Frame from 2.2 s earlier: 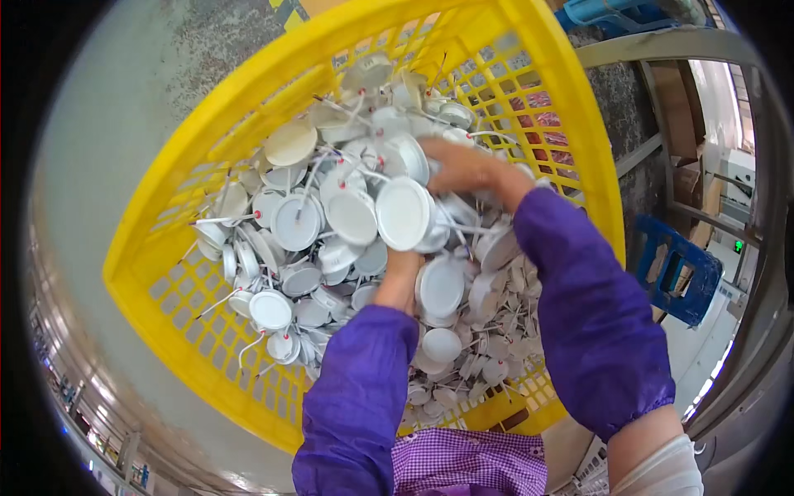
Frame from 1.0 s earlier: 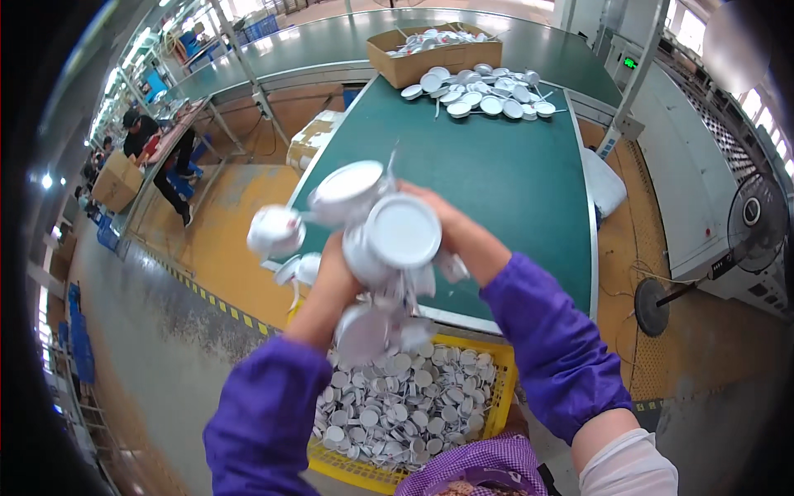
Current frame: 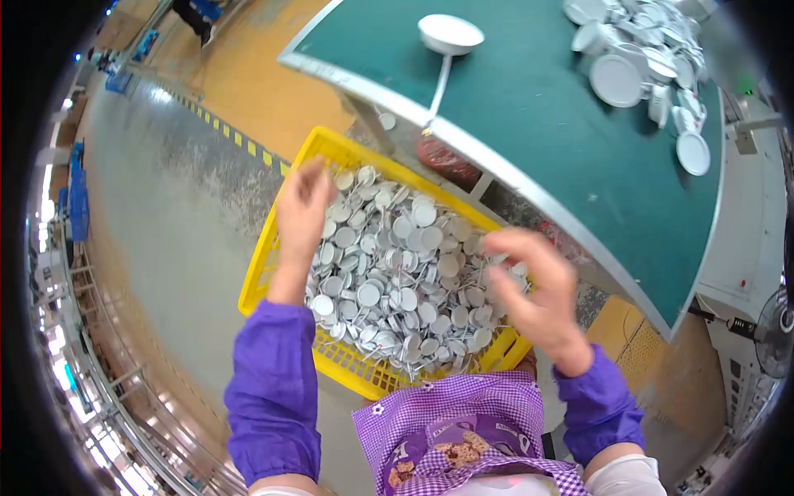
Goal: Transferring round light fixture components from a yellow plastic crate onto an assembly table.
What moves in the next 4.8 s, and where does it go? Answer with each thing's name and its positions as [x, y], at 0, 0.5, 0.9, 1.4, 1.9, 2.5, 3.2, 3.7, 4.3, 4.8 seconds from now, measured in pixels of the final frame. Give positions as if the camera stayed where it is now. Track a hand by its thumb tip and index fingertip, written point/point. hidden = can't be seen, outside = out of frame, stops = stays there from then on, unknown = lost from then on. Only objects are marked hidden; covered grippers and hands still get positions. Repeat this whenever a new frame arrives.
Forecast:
bunch of white round light fixtures: hidden [422, 248] [422, 245] [423, 250] [420, 256] [426, 277] [373, 301] [688, 42] hidden hidden
left hand: [325, 176]/[323, 165] [397, 264]/[366, 236] [403, 213]/[392, 214] [406, 228]/[394, 214] [410, 236]/[400, 225] [422, 269]/[406, 258] [452, 433]/[378, 367] [721, 43]/outside [367, 329]/[346, 323] [409, 319]/[378, 314]
right hand: [496, 270]/[497, 238] [477, 239]/[485, 245] [450, 241]/[466, 241] [456, 256]/[467, 262] [437, 241]/[434, 248] [444, 261]/[439, 263] [464, 370]/[432, 326] [721, 41]/[694, 32] [485, 309]/[493, 304] [492, 270]/[494, 276]

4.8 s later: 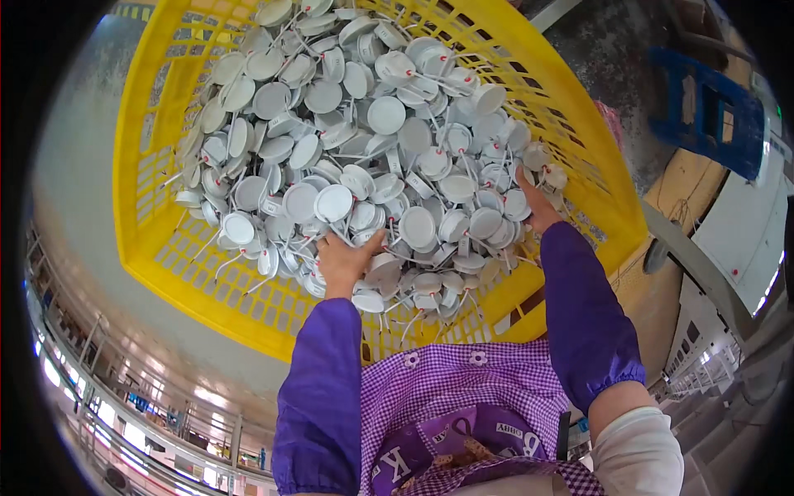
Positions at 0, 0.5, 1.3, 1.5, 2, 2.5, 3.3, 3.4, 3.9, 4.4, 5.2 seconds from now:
bunch of white round light fixtures: [440, 217] [434, 205] [430, 206] [430, 237] outside hidden hidden hidden hidden hidden hidden
bunch of white round light fixtures: hidden hidden hidden hidden hidden hidden hidden hidden [439, 255] [446, 254] [450, 266]
left hand: [384, 242]/[331, 230] [391, 219]/[374, 211] [413, 204]/[417, 207] [414, 239]/[418, 237] outside unknown
right hand: [517, 171]/[510, 178] [487, 172]/[487, 173] [446, 194]/[447, 191] [448, 223]/[444, 216] unknown

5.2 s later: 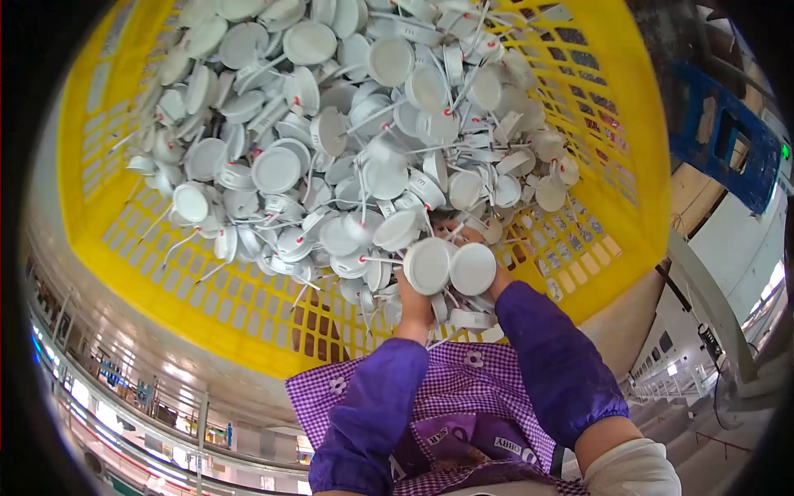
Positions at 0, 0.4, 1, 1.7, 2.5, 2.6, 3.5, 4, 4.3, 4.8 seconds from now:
bunch of white round light fixtures: [437, 260] [440, 322] hidden hidden hidden hidden hidden hidden hidden hidden
bunch of white round light fixtures: hidden hidden hidden hidden hidden [250, 152] [251, 161] [262, 189] [282, 194] [281, 438]
left hand: [422, 263]/[428, 254] [440, 336]/[428, 317] unknown
right hand: [446, 249]/[440, 233] [456, 336]/[445, 300] unknown

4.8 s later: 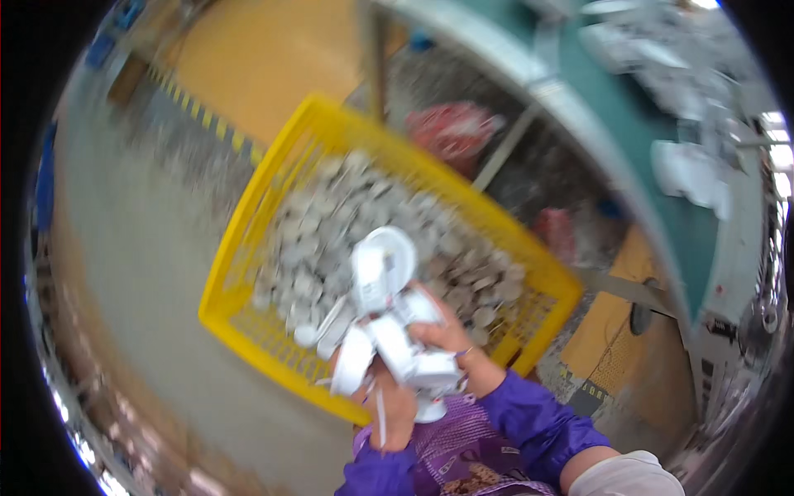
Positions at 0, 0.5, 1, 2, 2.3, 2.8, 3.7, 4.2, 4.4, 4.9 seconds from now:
bunch of white round light fixtures: [391, 329] hidden [755, 91] hidden hidden hidden hidden hidden hidden hidden
bunch of white round light fixtures: hidden hidden hidden [401, 299] [401, 299] [394, 306] [401, 309] [393, 313] [395, 319] [391, 313]

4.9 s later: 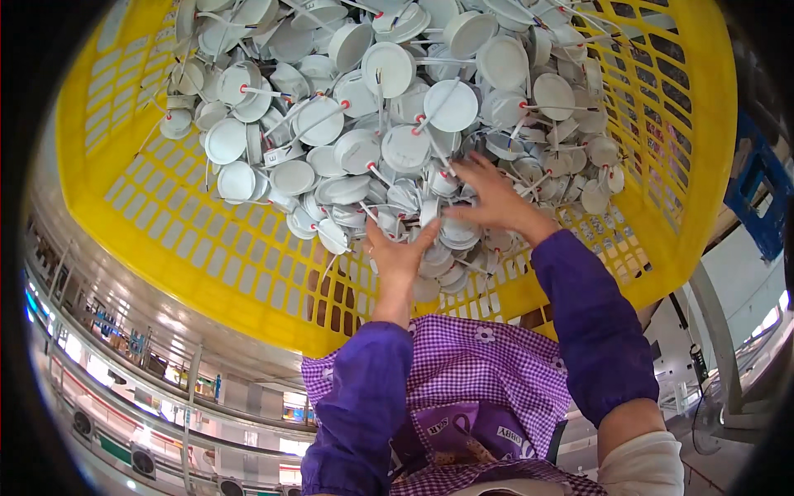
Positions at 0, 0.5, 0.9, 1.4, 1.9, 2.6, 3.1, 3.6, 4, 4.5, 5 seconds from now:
bunch of white round light fixtures: [403, 186] [421, 175] [425, 166] [460, 179] [448, 185] [469, 197] [589, 396] hidden hidden hidden hidden
left hand: [432, 223]/[379, 216] [414, 184]/[397, 197] [402, 197]/[394, 206] [410, 219]/[398, 216] [430, 207]/[419, 212] [456, 208]/[456, 220] [518, 471]/[512, 449] unknown
right hand: [455, 218]/[452, 167] [458, 187]/[487, 149] [465, 159]/[468, 145] [516, 186]/[527, 172] [501, 172]/[508, 167] [497, 187]/[493, 187] [613, 406]/[603, 374] unknown

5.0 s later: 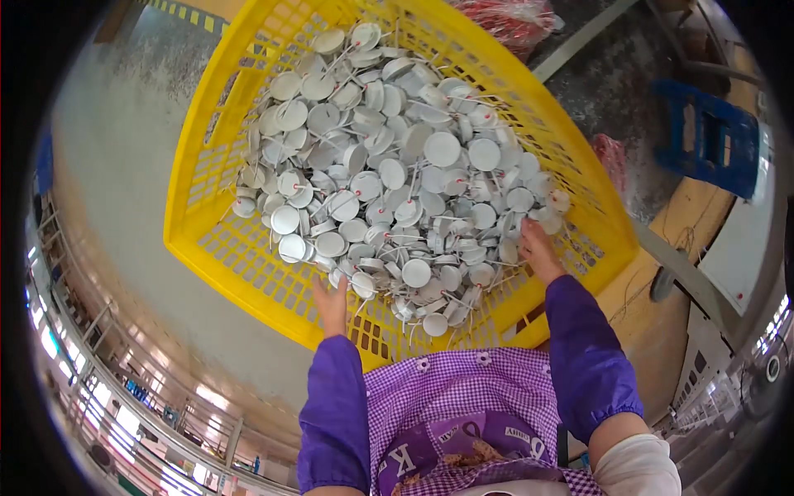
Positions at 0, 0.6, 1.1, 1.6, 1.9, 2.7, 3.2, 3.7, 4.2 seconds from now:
bunch of white round light fixtures: hidden hidden hidden hidden hidden [471, 191] [482, 183] [467, 187] [471, 228]
left hand: [353, 274]/[328, 271] [308, 100]/[277, 86] [336, 77]/[310, 60] [369, 130]/[354, 105] [406, 194]/[393, 161] [443, 199]/[431, 189] [451, 160]/[459, 165] [445, 180]/[441, 184] [443, 230]/[446, 225]
right hand: [532, 223]/[534, 220] [451, 133]/[470, 115] [340, 43]/[363, 29] [365, 119]/[372, 91] [400, 177]/[404, 153] [513, 197]/[532, 180] [500, 165]/[500, 172] [491, 167]/[489, 173] [509, 222]/[502, 217]

